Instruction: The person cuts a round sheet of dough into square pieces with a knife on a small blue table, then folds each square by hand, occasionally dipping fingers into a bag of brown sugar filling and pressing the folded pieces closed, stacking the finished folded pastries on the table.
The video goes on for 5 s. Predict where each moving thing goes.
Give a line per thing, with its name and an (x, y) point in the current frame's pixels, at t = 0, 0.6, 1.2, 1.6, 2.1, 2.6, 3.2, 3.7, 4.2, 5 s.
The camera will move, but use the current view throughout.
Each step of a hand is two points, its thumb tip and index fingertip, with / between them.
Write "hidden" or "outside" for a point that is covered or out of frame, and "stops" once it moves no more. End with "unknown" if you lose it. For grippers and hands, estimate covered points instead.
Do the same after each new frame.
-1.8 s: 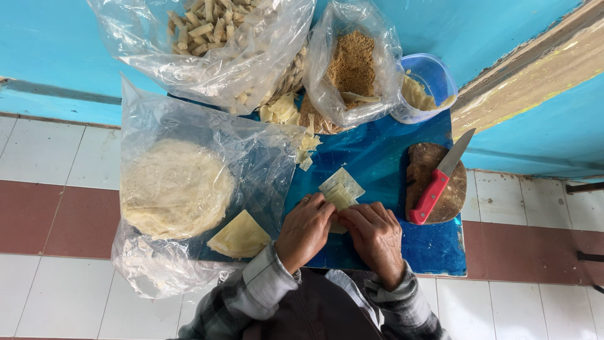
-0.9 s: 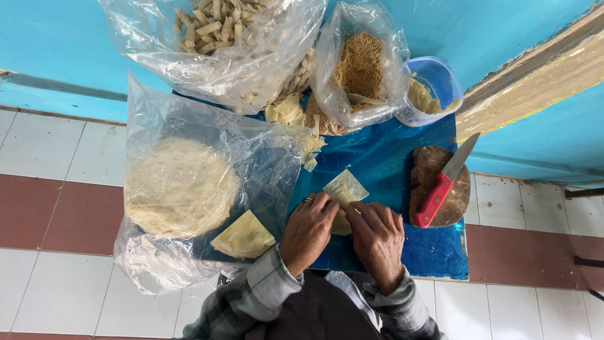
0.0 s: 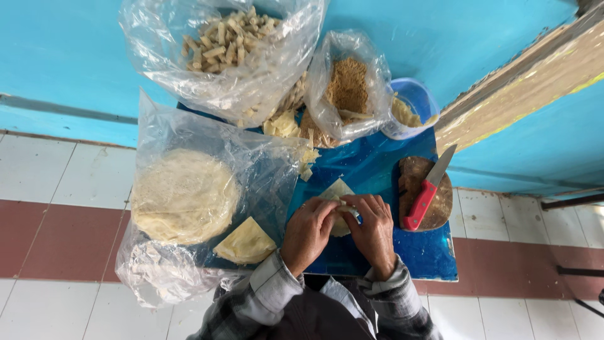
red-handled knife: (429, 188) (429, 188) (429, 188) (429, 188) (429, 188) (432, 186) (367, 224) (347, 252) stops
small rolled pastry wrapper: (344, 208) (376, 195) hidden hidden hidden hidden hidden hidden hidden hidden
left hand: (335, 214)/(335, 202) (331, 214)/(328, 215) (322, 208)/(324, 197) (317, 227)/(318, 216) (323, 224)/(319, 221) (330, 222)/(321, 216) (324, 224)/(320, 217) (317, 219)/(314, 209) (318, 221)/(312, 206) (320, 221)/(312, 202)
right hand: (341, 213)/(343, 199) (376, 200)/(375, 187) (337, 128)/(337, 108) (339, 241)/(341, 234) (351, 228)/(351, 221) (420, 215)/(435, 200) (383, 284)/(376, 250) (362, 290)/(368, 271) stops

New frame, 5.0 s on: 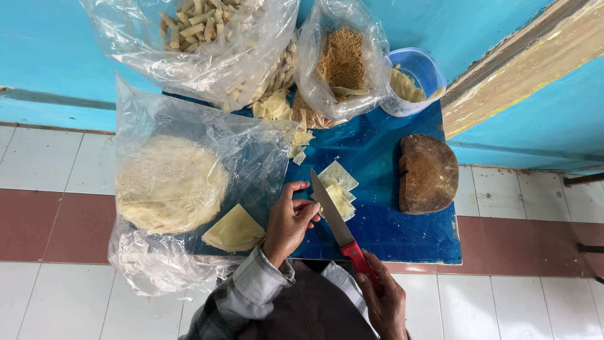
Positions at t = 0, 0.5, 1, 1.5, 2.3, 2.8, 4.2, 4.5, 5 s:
red-handled knife: (343, 234) (340, 228) (343, 233) (336, 224) (376, 206) (411, 156) (400, 150) stops
left hand: (317, 205)/(309, 186) (319, 208)/(309, 182) (320, 207)/(307, 179) (322, 211)/(309, 181) (318, 210)/(309, 181) (315, 213)/(307, 188) (267, 109)/(280, 88) (303, 184)/(306, 178) (325, 238)/(326, 219)
right hand: (359, 274)/(368, 255) (357, 269)/(366, 247) (360, 274)/(370, 255) (354, 265)/(362, 246) (390, 249)/(402, 231) (426, 193)/(434, 174) (337, 226)/(336, 218) (340, 231)/(341, 221) (407, 136)/(418, 111)

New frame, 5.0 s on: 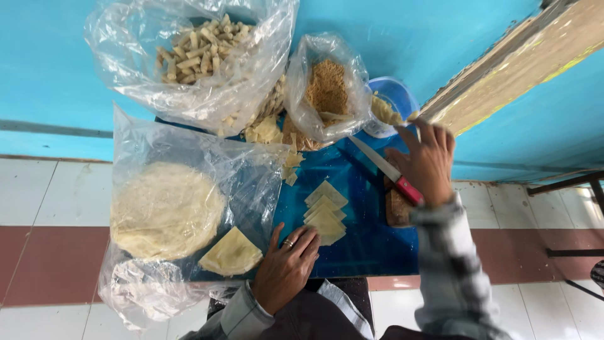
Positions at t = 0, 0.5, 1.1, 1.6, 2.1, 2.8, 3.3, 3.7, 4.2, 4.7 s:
small plastic spoon: (337, 117) (337, 117) (337, 117) (337, 117) (337, 117) (334, 107) (345, 108) (351, 192) (340, 224) (339, 227)
left hand: (317, 257)/(318, 237) (319, 258)/(320, 240) (317, 256)/(318, 236) (317, 256)/(317, 238) (317, 255)/(317, 237) (317, 258)/(318, 243) (316, 256)/(318, 243) (311, 238)/(312, 226) (325, 226)/(316, 200) (315, 236)/(313, 213)
right hand: (388, 157)/(396, 134) (385, 136)/(386, 125) (372, 182)/(364, 171) (347, 224)/(323, 204) (363, 221)/(340, 204) (346, 104)/(344, 108) (359, 105)/(359, 105) (366, 189)/(364, 184) (352, 223)/(347, 216) (361, 233)/(350, 221)

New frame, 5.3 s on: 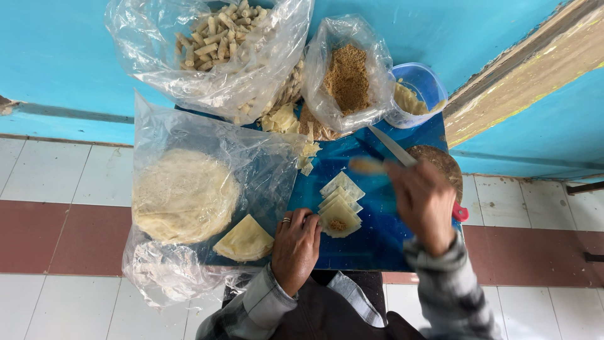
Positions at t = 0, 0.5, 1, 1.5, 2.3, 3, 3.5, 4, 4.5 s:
small plastic spoon: (374, 167) (354, 86) stops
small rolled pastry wrapper: (340, 220) (340, 220) (339, 221) (341, 219) (339, 216) (339, 209) stops
left hand: (321, 228)/(317, 221) (322, 223)/(317, 221) (323, 223)/(317, 221) (329, 229)/(327, 220) (328, 227)/(332, 221) (331, 216)/(330, 212) stops
right hand: (396, 177)/(389, 167) (366, 156)/(367, 143) (355, 229)/(362, 225) (354, 228)/(361, 220) (344, 238)/(344, 220) (342, 220)/(344, 212) (341, 222)/(342, 217) (344, 220)/(343, 214) (349, 216)/(344, 208)

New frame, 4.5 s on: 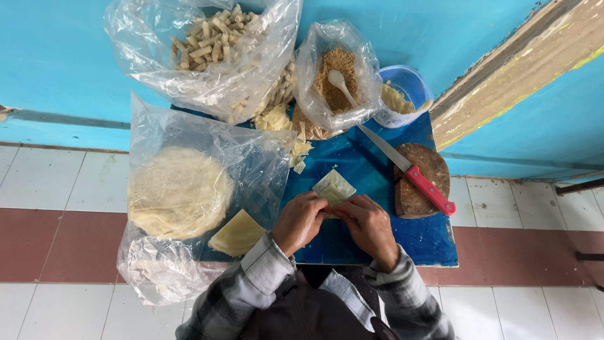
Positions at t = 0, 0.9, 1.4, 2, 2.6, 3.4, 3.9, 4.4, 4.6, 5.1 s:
right hand: (341, 213)/(336, 205) (351, 235)/(332, 218) (352, 238)/(333, 219) (357, 235)/(340, 220) (363, 236)/(343, 221) (351, 233)/(345, 219) (337, 214)/(336, 209) (336, 213)/(333, 208) (336, 212)/(333, 205) (336, 209)/(331, 203)

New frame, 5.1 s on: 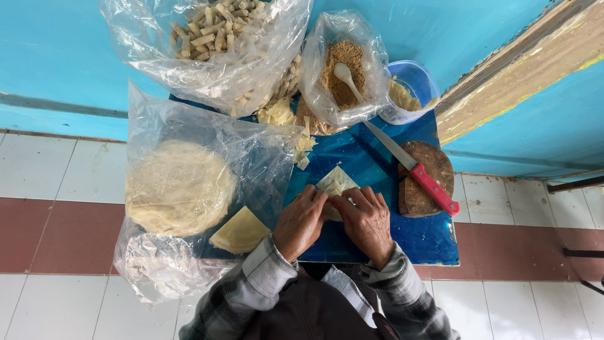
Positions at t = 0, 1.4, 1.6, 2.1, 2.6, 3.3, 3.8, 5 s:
small rolled pastry wrapper: (331, 195) (356, 172) (354, 195) (240, 27) hidden hidden hidden hidden
left hand: (325, 216)/(324, 199) (328, 213)/(322, 201) (339, 212)/(332, 194) (236, 56)/(232, 36) (323, 225)/(321, 219) (327, 229)/(325, 219) (333, 237)/(327, 218) (334, 237)/(331, 217)
right hand: (338, 206)/(333, 200) (358, 178)/(356, 169) (361, 195)/(359, 184) (360, 225)/(362, 209) (356, 209)/(355, 201) (411, 126)/(402, 117) (366, 210)/(340, 189) (398, 119)/(399, 104)

